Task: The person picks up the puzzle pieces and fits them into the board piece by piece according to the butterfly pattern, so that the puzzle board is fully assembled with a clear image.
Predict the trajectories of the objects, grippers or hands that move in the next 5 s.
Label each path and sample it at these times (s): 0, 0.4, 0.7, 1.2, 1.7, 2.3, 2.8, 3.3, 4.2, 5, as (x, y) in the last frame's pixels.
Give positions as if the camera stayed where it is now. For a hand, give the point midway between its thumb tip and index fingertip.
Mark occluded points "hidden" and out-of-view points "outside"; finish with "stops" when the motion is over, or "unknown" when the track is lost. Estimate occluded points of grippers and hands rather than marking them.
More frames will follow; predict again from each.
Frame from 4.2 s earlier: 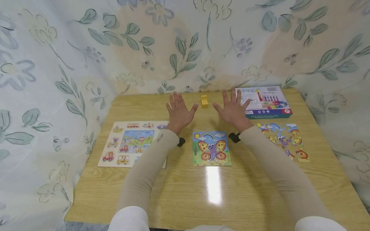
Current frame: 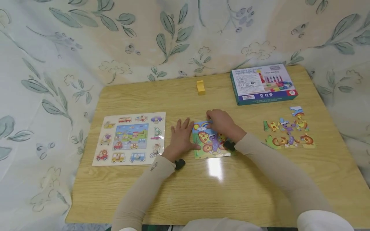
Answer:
cloud puzzle piece: (297, 110) (297, 110) (297, 110) (297, 110) (226, 125) (222, 124) stops
tree and yellow wing puzzle piece: (271, 126) (271, 126) (271, 126) (271, 126) (271, 126) (271, 126) (268, 125) (264, 122) (199, 137) (199, 137)
right hand: (209, 125) (211, 121) (272, 105) (300, 111) (229, 124) (223, 124) (271, 123) (267, 123) (198, 132) (202, 132)

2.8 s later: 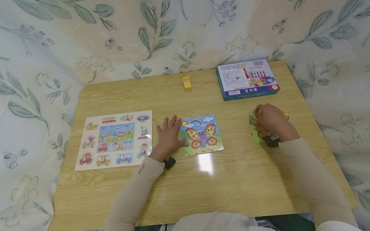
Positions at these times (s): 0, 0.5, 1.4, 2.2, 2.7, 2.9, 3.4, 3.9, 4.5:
tree and yellow wing puzzle piece: (253, 119) (249, 116) (188, 134) stops
butterfly face puzzle piece: (270, 118) (270, 118) (270, 118) (270, 118) (269, 116) (267, 116) (204, 133) (196, 133) (202, 133)
right hand: (256, 117) (252, 118) (186, 129) (190, 129) (269, 116) (268, 116) (213, 131) (192, 144) (206, 134)

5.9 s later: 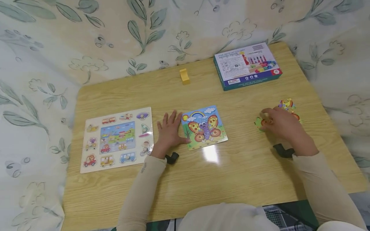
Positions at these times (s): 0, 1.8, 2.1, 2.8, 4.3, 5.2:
yellow wing puzzle piece: (287, 105) hidden (287, 102) (254, 105) (214, 122) (214, 122)
grass and orange wing puzzle piece: (262, 122) (194, 142) stops
butterfly tail puzzle piece: (276, 122) (276, 122) (276, 122) (276, 122) hidden (207, 135)

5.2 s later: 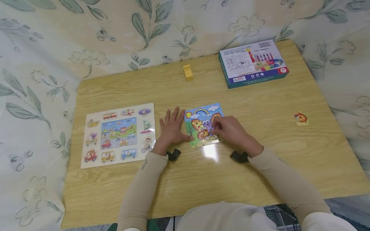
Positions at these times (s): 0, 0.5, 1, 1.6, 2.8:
orange wing corner puzzle piece: (302, 118) (302, 118) (300, 117) (298, 115) (222, 133)

